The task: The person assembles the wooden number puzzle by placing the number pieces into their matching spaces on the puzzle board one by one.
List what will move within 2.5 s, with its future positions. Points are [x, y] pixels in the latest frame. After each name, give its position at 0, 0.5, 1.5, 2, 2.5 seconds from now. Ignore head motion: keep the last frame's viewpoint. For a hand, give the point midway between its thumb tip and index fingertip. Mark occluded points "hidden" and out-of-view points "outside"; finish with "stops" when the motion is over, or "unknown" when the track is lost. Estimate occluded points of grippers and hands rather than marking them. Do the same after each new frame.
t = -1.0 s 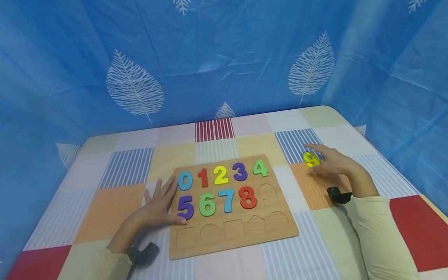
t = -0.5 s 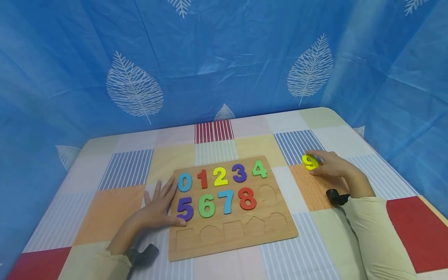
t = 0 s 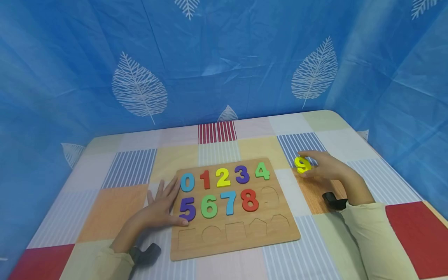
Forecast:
yellow number 9 puzzle piece: [302, 165] [288, 169] [273, 187] [271, 193] [270, 196]
right hand: [302, 165] [287, 170] [271, 189] [269, 196] [270, 195]

